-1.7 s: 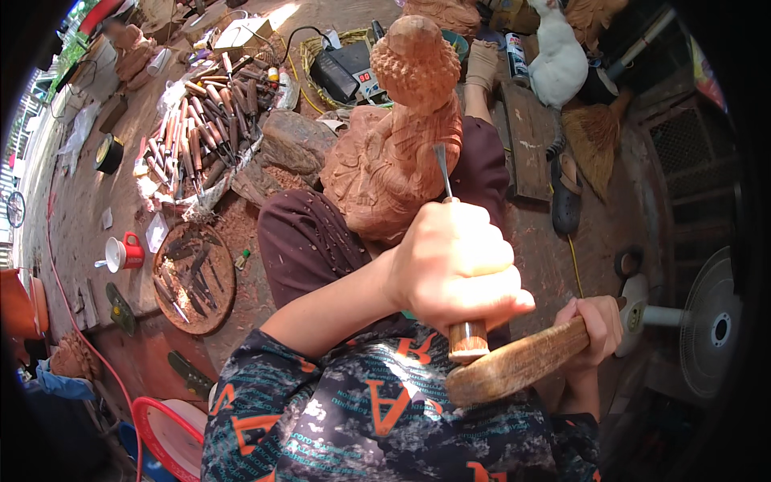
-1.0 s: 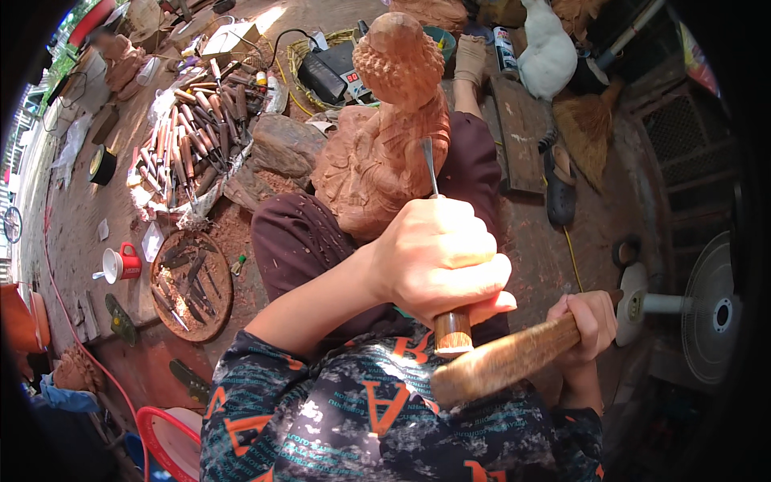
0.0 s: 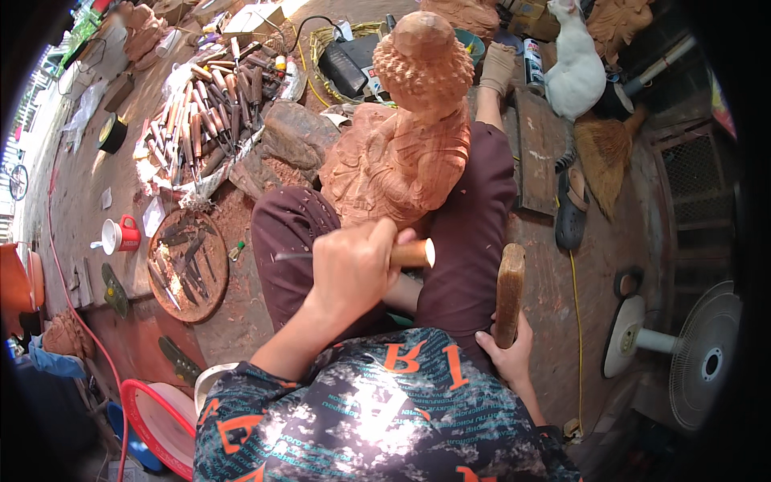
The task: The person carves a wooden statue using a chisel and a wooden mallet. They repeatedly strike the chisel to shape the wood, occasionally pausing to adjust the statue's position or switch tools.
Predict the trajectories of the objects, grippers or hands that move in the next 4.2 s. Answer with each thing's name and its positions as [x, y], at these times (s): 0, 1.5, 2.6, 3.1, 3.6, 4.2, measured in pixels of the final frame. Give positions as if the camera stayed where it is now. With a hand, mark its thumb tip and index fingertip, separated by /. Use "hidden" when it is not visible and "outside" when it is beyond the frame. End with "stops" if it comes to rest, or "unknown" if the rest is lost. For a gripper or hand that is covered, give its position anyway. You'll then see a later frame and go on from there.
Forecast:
wooden Buddha statue: [406, 139] [406, 139] [406, 139] [409, 144] [406, 146] [419, 153]
flat wooden mallet with holes: [508, 301] [533, 253] [383, 327] stops
wide chisel with light brown handle: [359, 255] [455, 293] [386, 264] [381, 259] [382, 249] [213, 119]
left hand: [403, 245]/[388, 243] [497, 355]/[502, 338] [436, 298]/[412, 278] [420, 284]/[403, 246] [416, 270]/[406, 242] [218, 127]/[210, 111]
right hand: [478, 335]/[494, 307] [494, 326]/[508, 312] [434, 189]/[531, 125] [422, 186]/[516, 129] [422, 186]/[522, 128] [452, 181]/[525, 140]

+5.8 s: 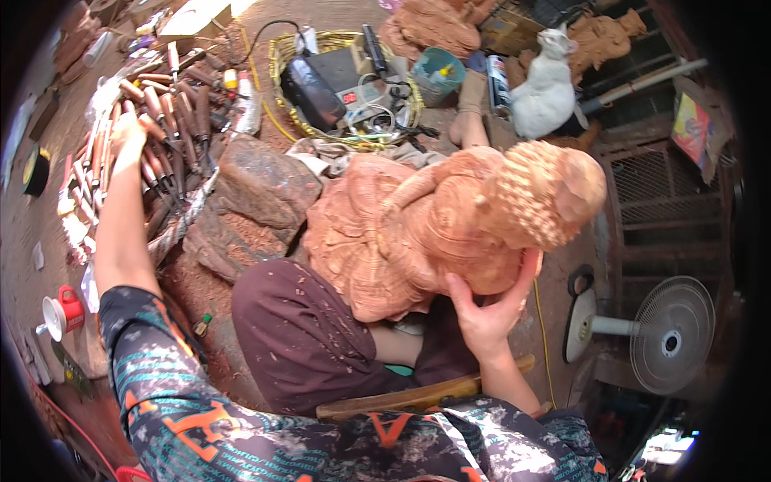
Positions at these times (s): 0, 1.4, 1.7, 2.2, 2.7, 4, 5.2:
narrow chisel with dark handle: hidden [567, 295] [564, 285] [562, 289] [547, 285] [550, 308] [550, 309]
left hand: [146, 113]/[139, 104] [632, 372]/[646, 314] [636, 373]/[633, 311] [628, 369]/[628, 321] [622, 364]/[603, 317] [609, 410]/[599, 361] [625, 358]/[596, 334]
right hand: [447, 276]/[527, 235] [674, 369]/[717, 317] unknown

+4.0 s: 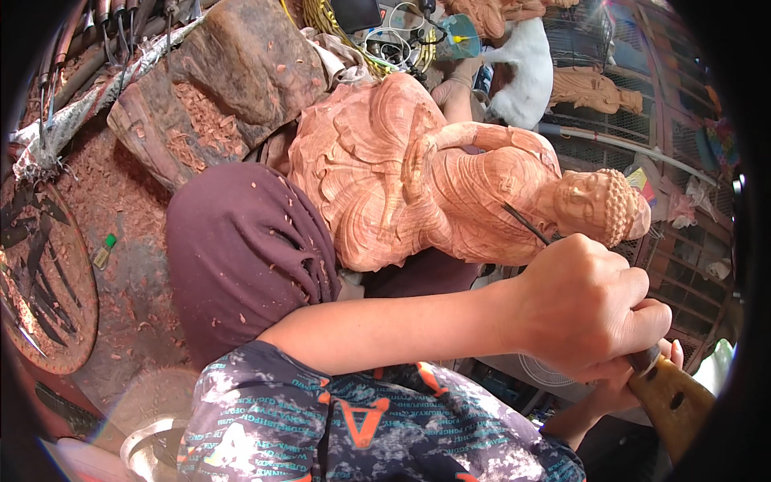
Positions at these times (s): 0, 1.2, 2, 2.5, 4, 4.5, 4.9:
flat wooden mallet with holes: [663, 392] [660, 370] [565, 324] [554, 302] [504, 293] [496, 290] [500, 302]
narrow chisel with dark handle: [581, 281] [574, 281] [502, 333] [520, 317] [501, 249] [508, 250] [507, 250]
left hand: [621, 357]/[628, 323] [627, 324]/[617, 306] [536, 364]/[540, 349] [549, 355]/[553, 343] [512, 281]/[519, 274] [519, 281]/[528, 277] [519, 282]/[525, 277]
right hand: [640, 355]/[676, 349] [621, 339]/[648, 327] [510, 339]/[529, 315] [494, 322]/[512, 300] [462, 283]/[478, 274] stops

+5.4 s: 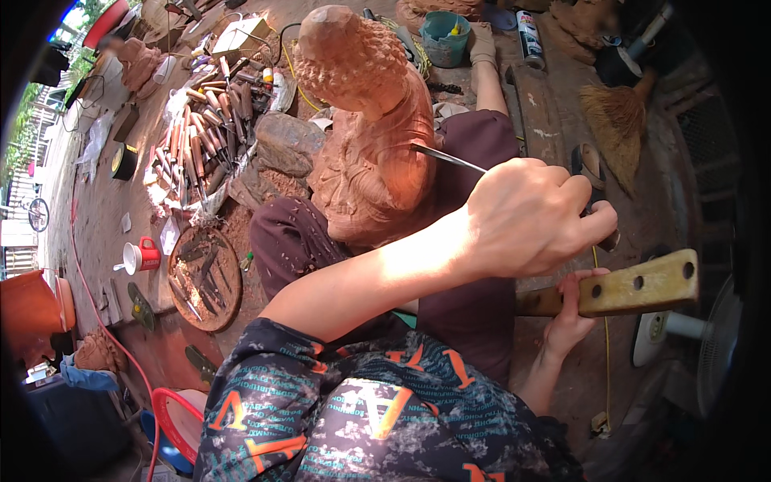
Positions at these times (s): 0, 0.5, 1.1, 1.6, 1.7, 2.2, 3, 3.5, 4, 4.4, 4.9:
flat wooden mallet with holes: [608, 293] [612, 290] [618, 274] [624, 295] [628, 296] [646, 294] [577, 259] [560, 250] [585, 238] [603, 247] [603, 241]
narrow chisel with dark handle: [513, 189] [507, 187] [515, 183] [520, 180] [520, 180] [521, 171] [518, 189] [499, 150] [516, 149] [512, 145] [512, 140]
left hand: [578, 229]/[580, 218] [578, 235]/[590, 218] [590, 231]/[592, 218] [590, 214]/[587, 205] [593, 219]/[588, 204] [595, 198]/[599, 176] [562, 233]/[582, 207] [551, 178]/[563, 146] [568, 175]/[581, 137] [565, 170]/[580, 134] [566, 161]/[581, 123]
right hand: [566, 277]/[583, 268] [573, 276]/[593, 265] [577, 275]/[600, 264] [586, 274]/[612, 263] [586, 272]/[613, 262] [595, 270]/[610, 266] [537, 268]/[553, 255] [528, 265]/[540, 250] [550, 249]/[571, 224] [562, 247]/[588, 226] [564, 242]/[586, 220]

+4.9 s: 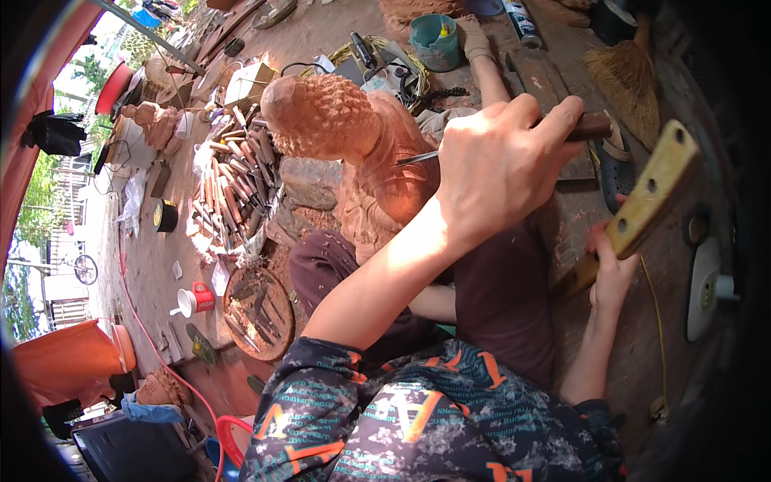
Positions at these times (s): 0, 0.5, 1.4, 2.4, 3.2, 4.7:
flat wooden mallet with holes: [632, 221] [647, 221] [656, 223] [664, 220] [670, 197] [611, 221]
narrow chisel with dark handle: [506, 142] [509, 134] [519, 139] [514, 135] [500, 122] [511, 174]
left hand: [568, 150]/[572, 106] [578, 141]/[579, 88] [589, 153]/[597, 88] [593, 147]/[590, 81] [577, 123]/[560, 48] [568, 201]/[581, 162]
right hand: [592, 229]/[612, 201] [606, 225]/[624, 194] [628, 206]/[653, 179] [635, 199]/[662, 168] [628, 196]/[652, 159] [577, 234]/[593, 210]

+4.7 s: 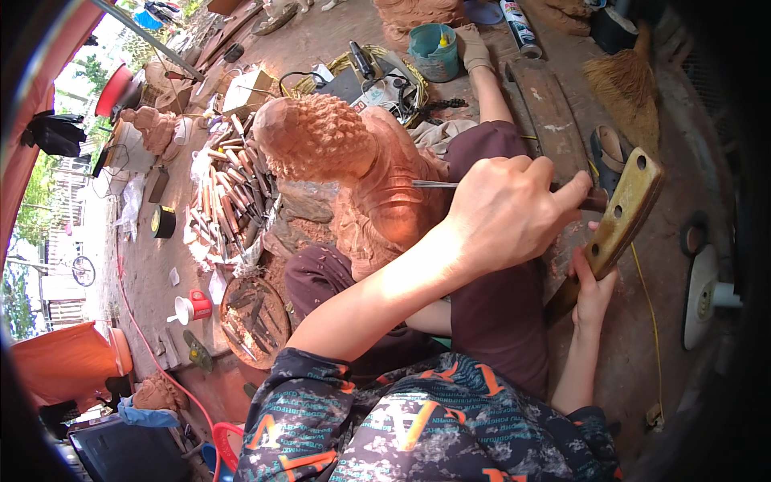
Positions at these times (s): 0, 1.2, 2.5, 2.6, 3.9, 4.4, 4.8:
flat wooden mallet with holes: [608, 235] [576, 231] [611, 226] [615, 227] [619, 215] [636, 233] [630, 201]
narrow chisel with dark handle: [508, 192] [487, 180] [502, 175] [501, 174] [499, 163] [511, 162] [506, 156]
left hand: [565, 218]/[580, 179] [545, 192]/[553, 160] [560, 191]/[577, 148] [560, 191]/[577, 148] [575, 182]/[589, 134] [580, 176]/[590, 129] [577, 166]/[580, 122]
right hand: [574, 248]/[591, 223] [549, 256]/[566, 229] [572, 241]/[594, 207] [573, 241]/[596, 207] [581, 241]/[605, 210] [597, 234]/[620, 200] [602, 230]/[622, 202]

